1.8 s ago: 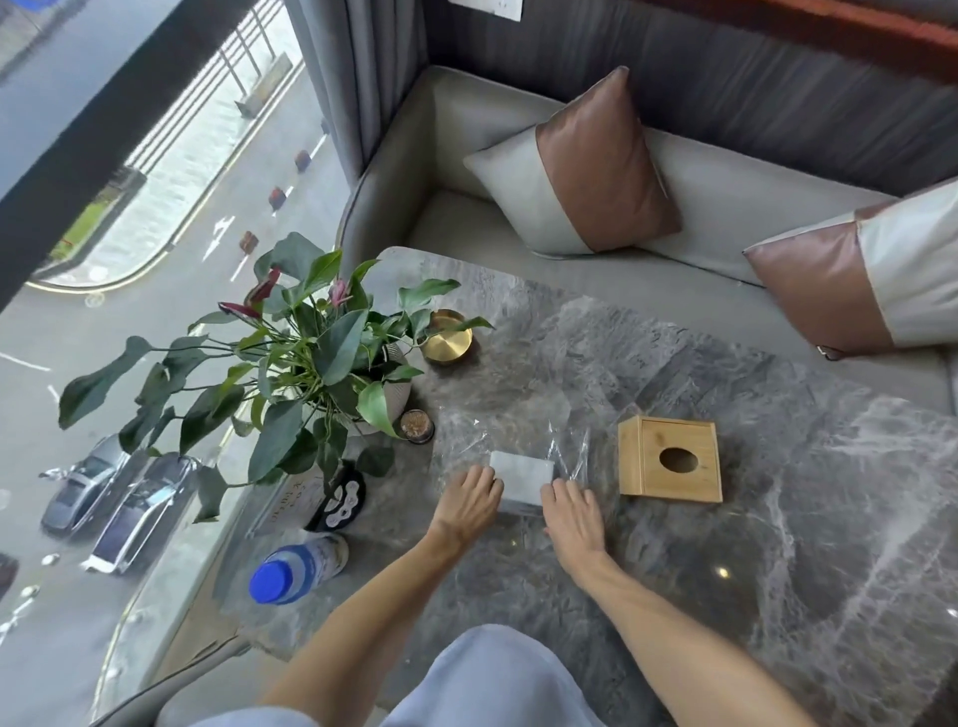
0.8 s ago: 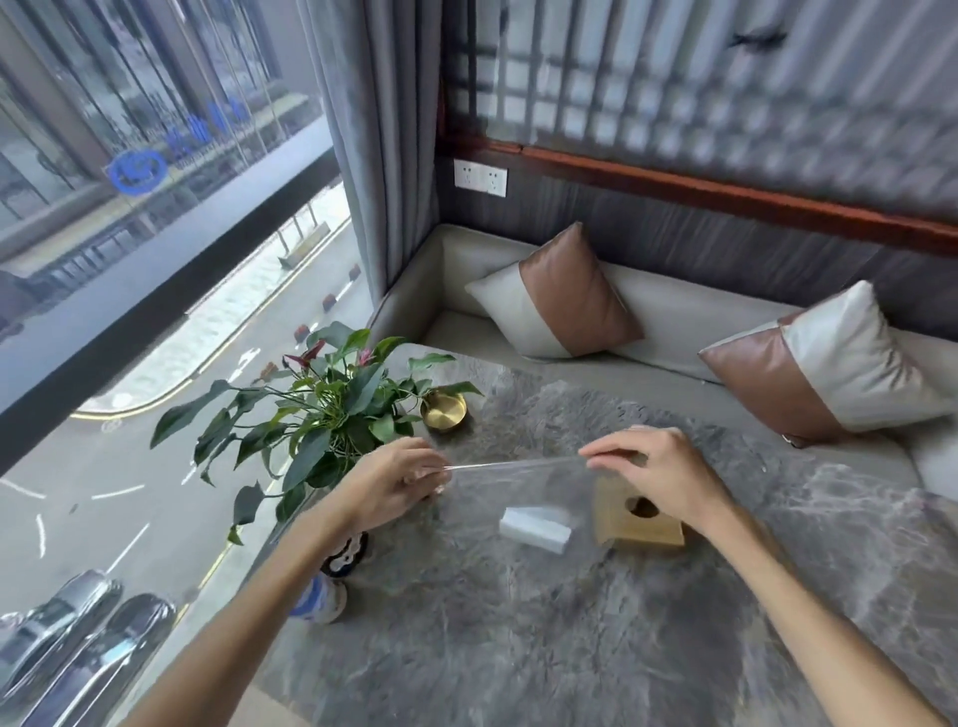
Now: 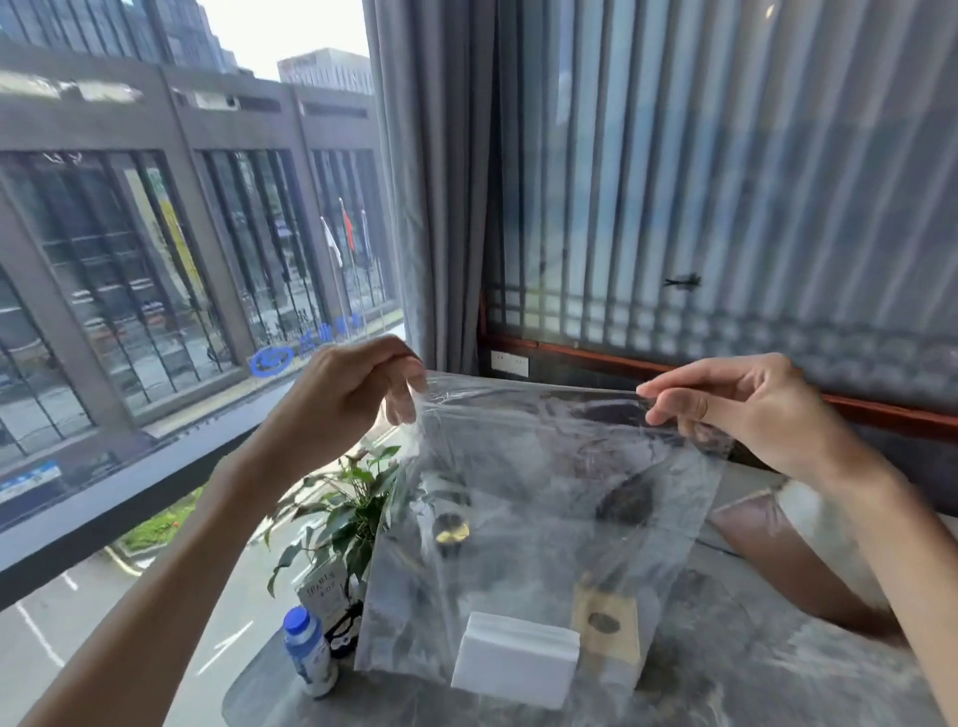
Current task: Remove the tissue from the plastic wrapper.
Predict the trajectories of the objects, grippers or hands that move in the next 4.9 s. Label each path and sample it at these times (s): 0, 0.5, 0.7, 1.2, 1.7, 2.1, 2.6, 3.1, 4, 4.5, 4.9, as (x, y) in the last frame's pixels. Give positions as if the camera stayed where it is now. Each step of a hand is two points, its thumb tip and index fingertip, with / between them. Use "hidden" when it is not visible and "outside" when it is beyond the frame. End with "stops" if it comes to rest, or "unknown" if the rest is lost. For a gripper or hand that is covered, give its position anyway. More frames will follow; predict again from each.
clear plastic wrapper bag: (531, 532) (551, 516) (509, 484) (405, 465) (394, 489) (412, 488) (338, 504) (363, 489) (404, 510) (414, 440) (405, 394)
white tissue stack: (516, 660) (550, 617) (469, 587) (353, 580) (344, 612) (360, 612) (271, 640) (264, 652) (383, 635) (394, 577) (383, 506)
left hand: (403, 365)/(418, 385) (405, 363)/(416, 356) (421, 319)/(431, 318) (304, 364)/(302, 343) (244, 396)/(239, 400) (260, 335)/(281, 333) (257, 313)/(279, 309) (197, 373)/(226, 343) (339, 349)/(369, 341) (271, 289)/(295, 278) (283, 264)/(247, 160)
right hand: (669, 401)/(644, 390) (653, 370)/(631, 356) (632, 335)/(602, 320) (303, 312)/(320, 318) (282, 303)/(299, 302) (257, 282)/(265, 275) (242, 325)/(283, 273) (342, 100)/(349, 120) (384, 291)/(390, 303) (552, 344)/(586, 307) (398, 331)/(404, 278)

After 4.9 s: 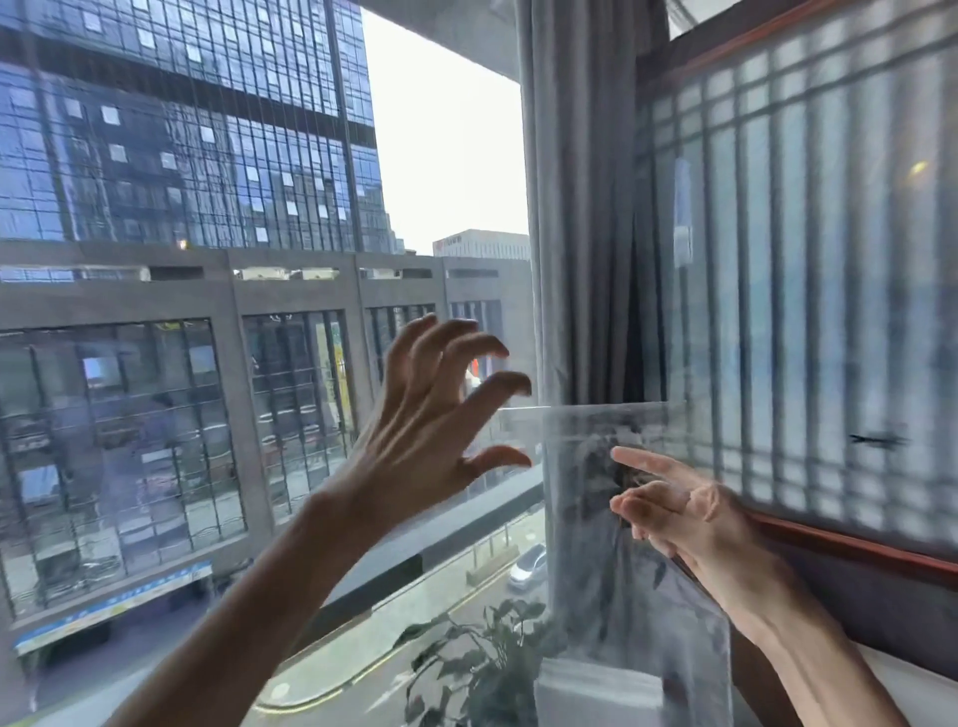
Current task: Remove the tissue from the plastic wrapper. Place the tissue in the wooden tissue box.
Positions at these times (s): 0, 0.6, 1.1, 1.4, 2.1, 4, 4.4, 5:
clear plastic wrapper bag: (614, 570) (706, 620) (697, 647) (670, 646) outside outside outside outside
white tissue stack: (599, 697) outside outside outside outside outside outside outside
left hand: (536, 453)/(518, 379) (609, 437)/(598, 428) (701, 501)/(696, 474) (663, 432)/(654, 435) (724, 524)/(706, 540) outside unknown
right hand: (620, 512)/(613, 457) (747, 563)/(740, 484) (704, 597)/(713, 509) (685, 613)/(700, 516) (873, 662)/(869, 597) outside unknown

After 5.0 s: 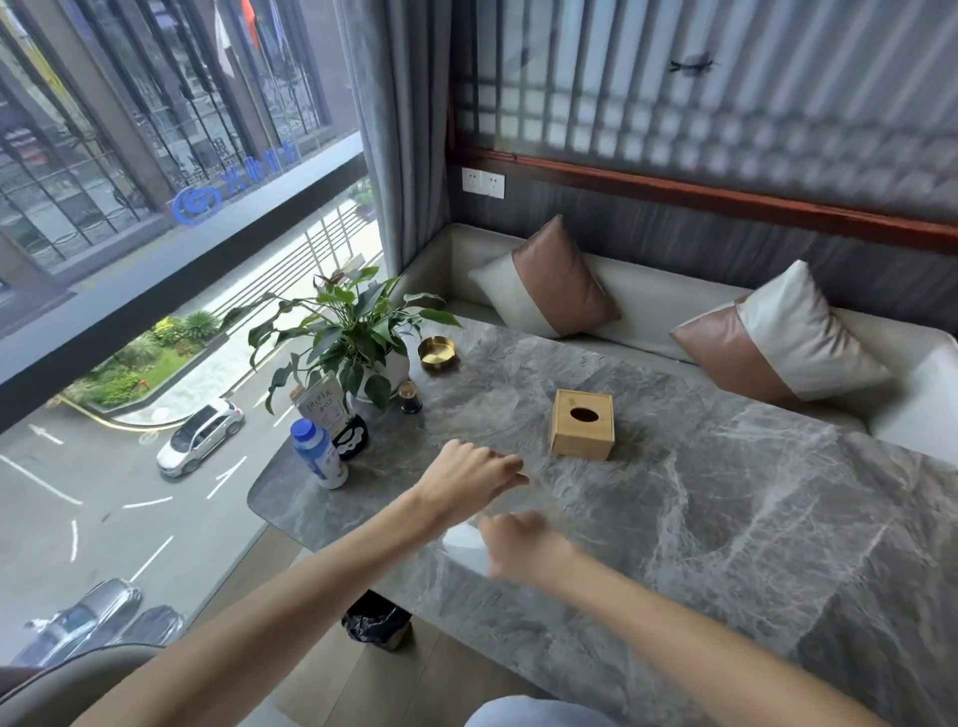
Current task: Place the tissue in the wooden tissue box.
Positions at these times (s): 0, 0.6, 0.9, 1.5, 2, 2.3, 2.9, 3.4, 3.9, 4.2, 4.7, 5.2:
clear plastic wrapper bag: (501, 525) (489, 458) (490, 474) (493, 464) (484, 466) (450, 456) (448, 468) stops
white tissue stack: (467, 547) (576, 443) (610, 462) (622, 559) (620, 557) (621, 559) (630, 557) stops
wooden tissue box with hinged lid: (582, 424) (582, 424) (582, 424) (582, 424) (582, 424) (582, 424) (581, 418) (563, 494) stops
left hand: (526, 477)/(507, 473) (458, 404)/(463, 396) (459, 448)/(464, 440) (427, 564)/(461, 527) (463, 519)/(488, 501) (420, 495)/(442, 488) (552, 414)/(554, 417) (521, 490)/(535, 481) (532, 505)/(538, 492) stops
right hand: (499, 546)/(509, 550) (588, 440)/(570, 429) (610, 463)/(612, 450) (625, 565)/(637, 565) (609, 577)/(652, 564) (622, 583)/(658, 567) (607, 421)/(612, 429) (581, 510)/(577, 507) (568, 546)/(590, 495) (575, 545)/(589, 493) (590, 491)/(590, 484) (607, 441)/(604, 469)

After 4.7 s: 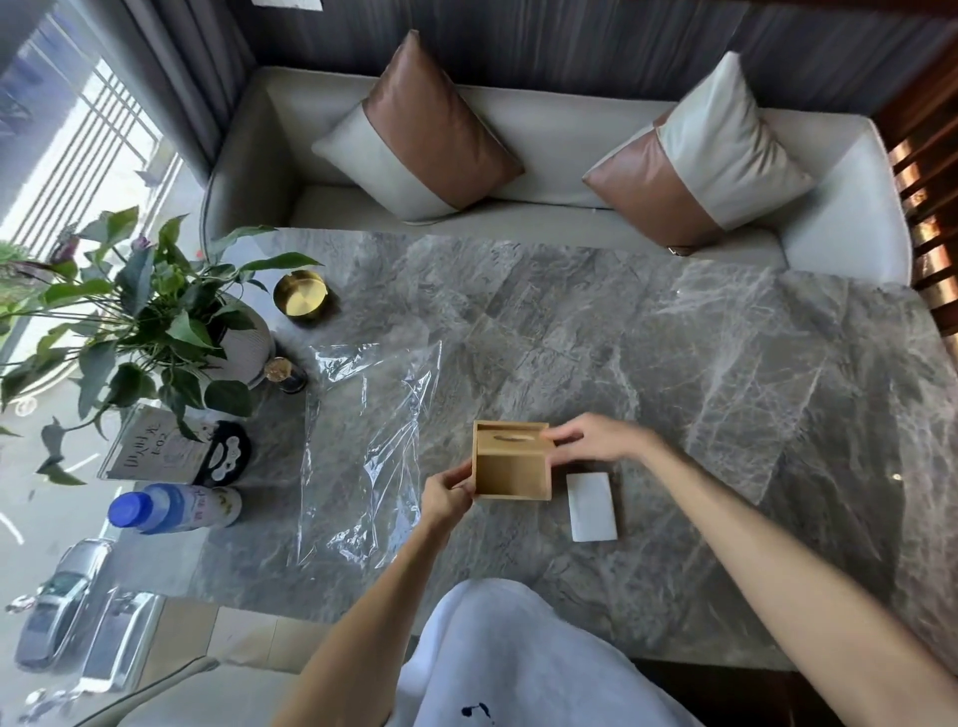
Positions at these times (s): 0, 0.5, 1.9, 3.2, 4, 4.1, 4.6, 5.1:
white tissue stack: (591, 507) (591, 507) (613, 503) (631, 492) (612, 510) (590, 495) (511, 439) (499, 482)
left hand: (485, 483)/(483, 464) (479, 482)/(482, 463) (617, 534)/(624, 530) (602, 509)/(610, 473) (602, 502)/(604, 487) (575, 476)/(569, 461) (478, 498)/(484, 454) (472, 510)/(475, 449)
right hand: (544, 459)/(540, 435) (550, 381)/(551, 409) (626, 526)/(626, 500) (637, 502)/(644, 471) (602, 521)/(592, 487) (580, 501)/(573, 480) (523, 449)/(512, 414) (520, 487)/(509, 472)

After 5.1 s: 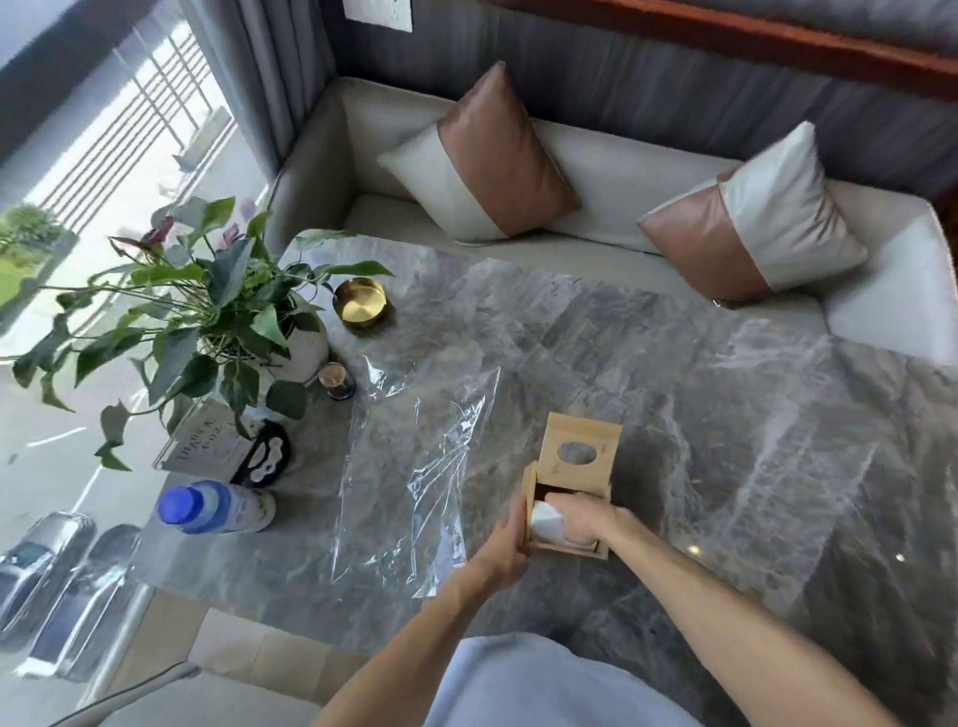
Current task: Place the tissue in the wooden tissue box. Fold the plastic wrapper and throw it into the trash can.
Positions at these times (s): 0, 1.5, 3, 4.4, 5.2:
clear plastic wrapper bag: (412, 477) (412, 477) (412, 477) (415, 515) (349, 544)
white tissue stack: (551, 523) (572, 527) (588, 443) (587, 411) hidden
wooden tissue box with hinged lid: (569, 504) (576, 516) (588, 438) (586, 411) (586, 411)
left hand: (522, 549)/(528, 484) (526, 498)/(521, 478) (583, 460)/(572, 429) (467, 458)/(472, 439) (87, 479)/(85, 468)
right hand: (573, 531)/(558, 513) (637, 500)/(633, 492) (608, 460)/(604, 433) (457, 507)/(462, 500) (491, 544)/(470, 506)

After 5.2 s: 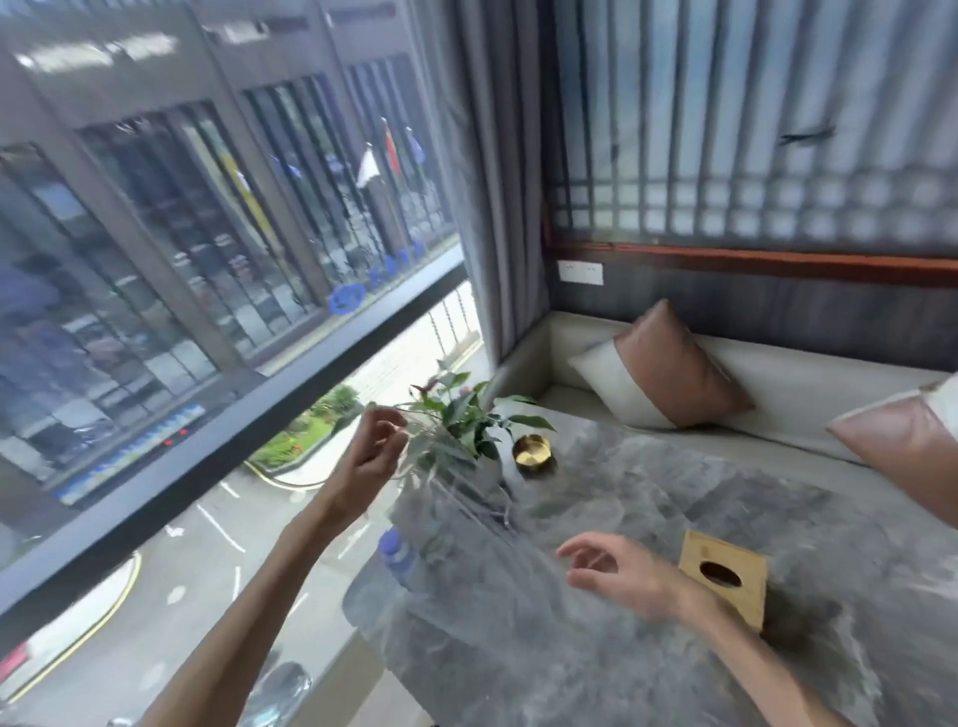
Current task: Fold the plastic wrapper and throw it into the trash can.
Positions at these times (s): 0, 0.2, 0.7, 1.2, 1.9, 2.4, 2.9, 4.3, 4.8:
clear plastic wrapper bag: (479, 547) (457, 590) (368, 559) (412, 553) (310, 548) (387, 489) (419, 510) (244, 597) (310, 683)
left hand: (404, 439)/(407, 433) (302, 483)/(322, 489) outside/(23, 529) (165, 558)/(201, 552) (64, 652)/(110, 593) (137, 627)/(188, 533) (221, 585)/(242, 539) (76, 709)/(129, 647) outside
right hand: (563, 575)/(558, 558) (534, 560)/(529, 561) (492, 395)/(476, 400) (62, 369)/outside (410, 514)/(395, 468) (480, 467)/(453, 445) (531, 472)/(506, 447) (280, 594)/(279, 563) (302, 624)/(299, 612)

